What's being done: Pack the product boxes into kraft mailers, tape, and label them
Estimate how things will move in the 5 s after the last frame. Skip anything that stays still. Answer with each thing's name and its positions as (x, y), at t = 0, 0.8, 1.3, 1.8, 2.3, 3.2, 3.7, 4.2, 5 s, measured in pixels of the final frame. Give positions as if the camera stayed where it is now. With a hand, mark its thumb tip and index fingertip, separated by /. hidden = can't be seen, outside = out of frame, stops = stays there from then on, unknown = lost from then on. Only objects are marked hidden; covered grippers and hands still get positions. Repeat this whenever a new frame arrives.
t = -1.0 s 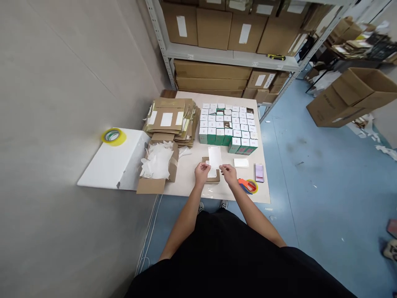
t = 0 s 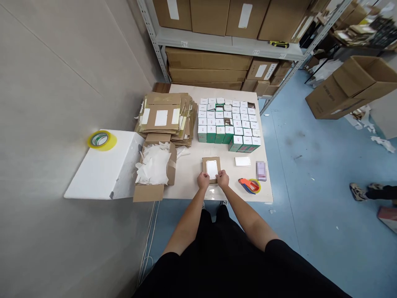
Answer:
small taped kraft mailer: (212, 170) (212, 169) (199, 171) (204, 166) (213, 158) (176, 182) (139, 262) outside outside
left hand: (207, 176)/(207, 176) (215, 178)/(213, 168) (199, 179)/(195, 174) (202, 180)/(201, 172) (210, 175)/(208, 164) (186, 210)/(175, 200) outside outside outside
right hand: (217, 176)/(219, 175) (217, 177)/(217, 176) (208, 178)/(210, 174) unknown

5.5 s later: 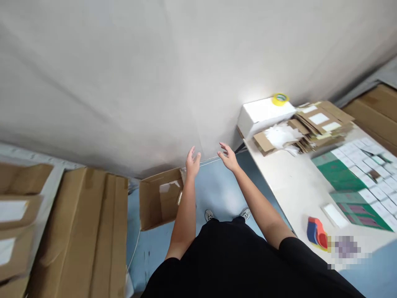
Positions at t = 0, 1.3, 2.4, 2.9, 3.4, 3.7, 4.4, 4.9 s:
orange and blue tape dispenser: (318, 233) (318, 233) (321, 229) (381, 232) outside outside outside outside
left hand: (200, 153)/(195, 146) (342, 167)/(344, 163) (329, 192)/(328, 190) outside/(392, 212) outside outside outside outside
right hand: (218, 152)/(218, 143) (363, 200)/(370, 201) (313, 223)/(316, 226) (372, 230)/(374, 232) (388, 230)/(390, 227) (392, 233)/(393, 232) (393, 239)/(391, 237) outside

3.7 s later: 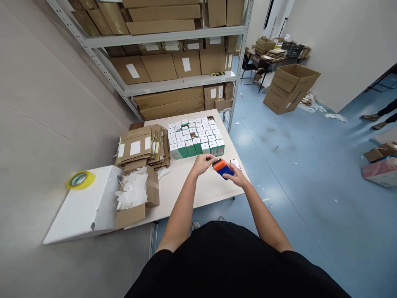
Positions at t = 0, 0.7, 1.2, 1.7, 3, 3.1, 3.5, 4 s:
orange and blue tape dispenser: (223, 169) (225, 170) (228, 166) (220, 161) (85, 205) (84, 208) (82, 204) (82, 204)
left hand: (217, 158)/(216, 162) (213, 154)/(215, 156) (218, 164)/(213, 151) (195, 164)/(191, 154) (40, 243)/(44, 235) (36, 246)/(40, 238) (46, 231)/(52, 223) (121, 180)/(122, 172)
right hand: (223, 175)/(224, 168) (226, 177)/(227, 171) (228, 171)/(229, 166) (221, 167)/(222, 161) (87, 212)/(87, 206) (86, 214)/(86, 208) (88, 206)/(84, 199) (154, 174)/(156, 164)

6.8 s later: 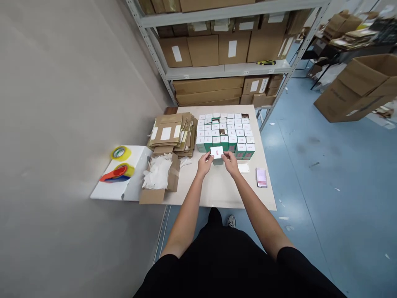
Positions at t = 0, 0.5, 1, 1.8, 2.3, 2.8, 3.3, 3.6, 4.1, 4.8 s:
green and white product box: (217, 155) (209, 179) (208, 179) stops
left hand: (213, 154)/(212, 149) (207, 179)/(207, 176) (206, 180)/(208, 172) (207, 180)/(209, 176) (207, 182)/(208, 177) (207, 173)/(209, 172) (203, 169)/(202, 169) (207, 177)/(206, 171) (202, 175)/(205, 171) (203, 183)/(205, 172)
right hand: (222, 155)/(222, 154) (213, 177)/(213, 177) unknown

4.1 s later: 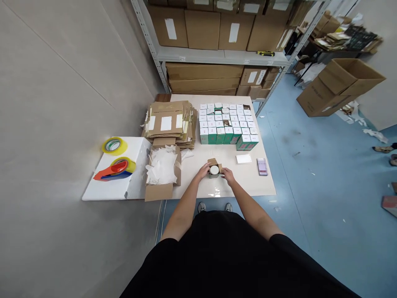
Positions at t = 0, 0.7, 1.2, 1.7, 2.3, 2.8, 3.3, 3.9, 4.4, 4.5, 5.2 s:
cream water bottle: (214, 170) (214, 170) (214, 169) (223, 152) (218, 145) (226, 152) (228, 149) (223, 147) (232, 147) (233, 147) (228, 149)
left hand: (210, 167)/(211, 162) (212, 174)/(213, 163) (215, 178)/(211, 164) (217, 179)/(212, 163) (200, 148)/(204, 145) (214, 145)/(218, 130) (221, 135)/(220, 122) (227, 128)/(220, 118) (235, 140)/(228, 131) (235, 140)/(230, 132) (230, 143)/(218, 123)
right hand: (222, 169)/(219, 169) (219, 170)/(218, 167) (213, 175)/(215, 168) (222, 151)/(227, 144) (238, 144)/(238, 144) (236, 159)/(223, 163) (236, 158)/(224, 161) (228, 164)/(225, 151) (235, 165)/(234, 153) (238, 164)/(234, 153) (229, 168)/(232, 147)

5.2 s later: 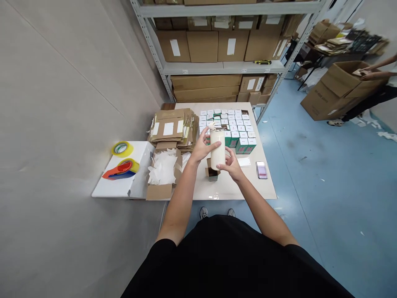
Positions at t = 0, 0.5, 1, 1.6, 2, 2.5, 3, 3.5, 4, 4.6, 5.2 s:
cream water bottle: (218, 149) (215, 147) (213, 147) (214, 148) (214, 148) (214, 149) (214, 148) (213, 151) (212, 154) (211, 157) (212, 163)
left hand: (219, 143)/(210, 126) (218, 142)/(209, 127) (215, 142)/(204, 126) (213, 142)/(203, 125) (215, 143)/(203, 125) (217, 143)/(203, 125) (216, 144)/(207, 128) (215, 145)/(203, 128) (215, 148)/(204, 129) (210, 151)/(213, 138) (212, 156)/(212, 150)
right hand: (218, 166)/(223, 147) (217, 164)/(226, 142) (213, 164)/(226, 141) (213, 163)/(227, 141) (214, 164)/(227, 140) (214, 166)/(227, 141) (212, 165)/(227, 141) (211, 167)/(226, 141) (211, 167)/(223, 144) (212, 171)/(220, 150) (216, 171)/(217, 158)

